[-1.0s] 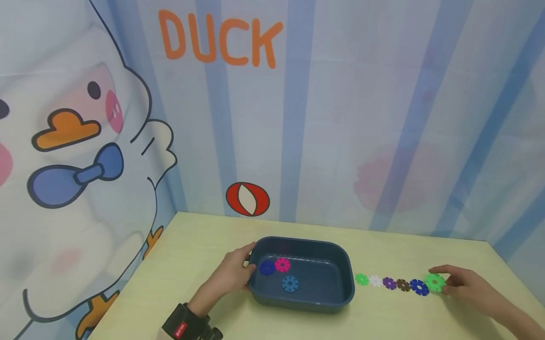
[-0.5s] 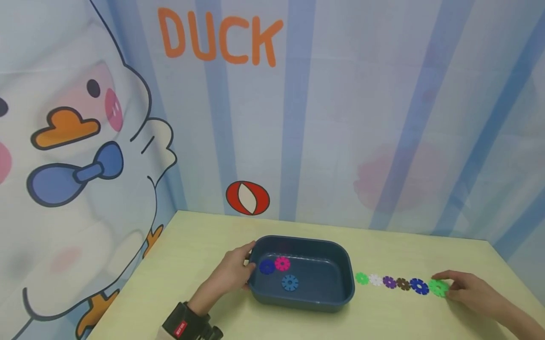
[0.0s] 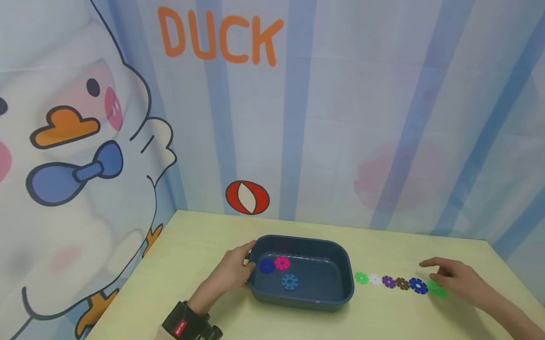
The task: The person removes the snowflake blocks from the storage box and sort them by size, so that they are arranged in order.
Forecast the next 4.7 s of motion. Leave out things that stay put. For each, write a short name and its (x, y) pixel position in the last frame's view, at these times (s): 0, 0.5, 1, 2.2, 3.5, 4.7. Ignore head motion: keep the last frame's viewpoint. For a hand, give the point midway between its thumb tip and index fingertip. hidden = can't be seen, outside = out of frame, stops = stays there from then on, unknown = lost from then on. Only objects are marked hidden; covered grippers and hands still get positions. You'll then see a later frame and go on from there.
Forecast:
light blue snowflake block: (290, 281) (290, 281) (290, 281) (290, 281) (320, 261) (383, 266)
right hand: (411, 263) (373, 255) (341, 250) (291, 273) (310, 257) (372, 257)

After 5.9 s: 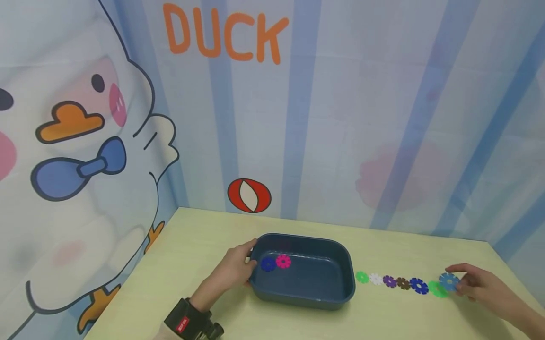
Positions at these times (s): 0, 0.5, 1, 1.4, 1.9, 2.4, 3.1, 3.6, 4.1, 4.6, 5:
light blue snowflake block: (449, 281) (458, 288) stops
pink snowflake block: (284, 262) (284, 262) (284, 262) (284, 262) (284, 262) (284, 262) (284, 262) (284, 262) (283, 262) (286, 263) (294, 250)
right hand: (436, 269) (445, 278) (445, 277) (421, 259) (379, 251) (342, 248) (304, 247) (289, 251) (280, 255) (284, 257) (289, 246)

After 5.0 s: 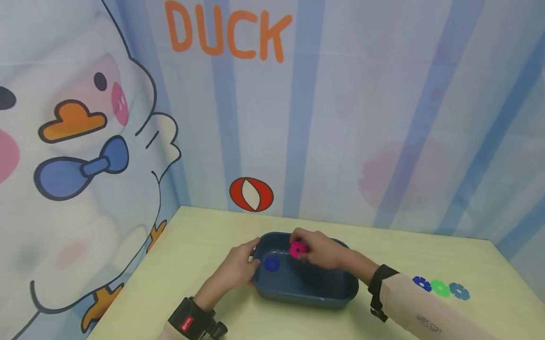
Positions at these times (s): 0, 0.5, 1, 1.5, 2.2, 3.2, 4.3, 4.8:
pink snowflake block: (297, 249) (315, 249) (334, 250) (357, 256) (390, 260) (448, 273) (479, 289) (479, 293)
right hand: (292, 245) (308, 244) (325, 245) (348, 248) (379, 250) (432, 263) (464, 276) (462, 280)

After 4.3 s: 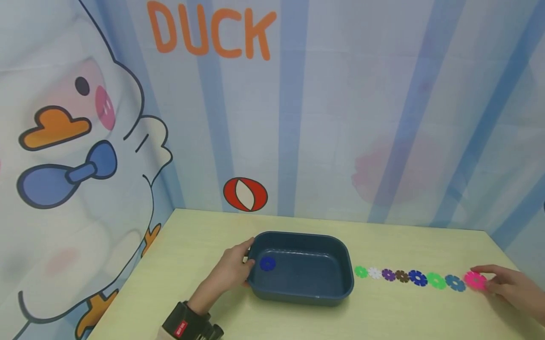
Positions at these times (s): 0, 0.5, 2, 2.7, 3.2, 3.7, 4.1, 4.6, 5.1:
dark blue snowflake block: (267, 263) (267, 263) (267, 263) (267, 263) (267, 263) (267, 263) (270, 261) (292, 254) (314, 251)
right hand: (460, 267) (458, 272) (331, 239) (288, 247) (272, 255) (266, 257) (270, 259) (286, 251) (307, 244)

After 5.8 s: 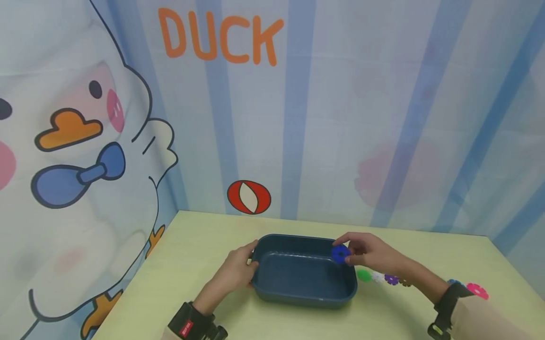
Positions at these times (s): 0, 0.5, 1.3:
dark blue snowflake block: (341, 254) (363, 256) (404, 264)
right hand: (333, 247) (353, 248) (392, 254)

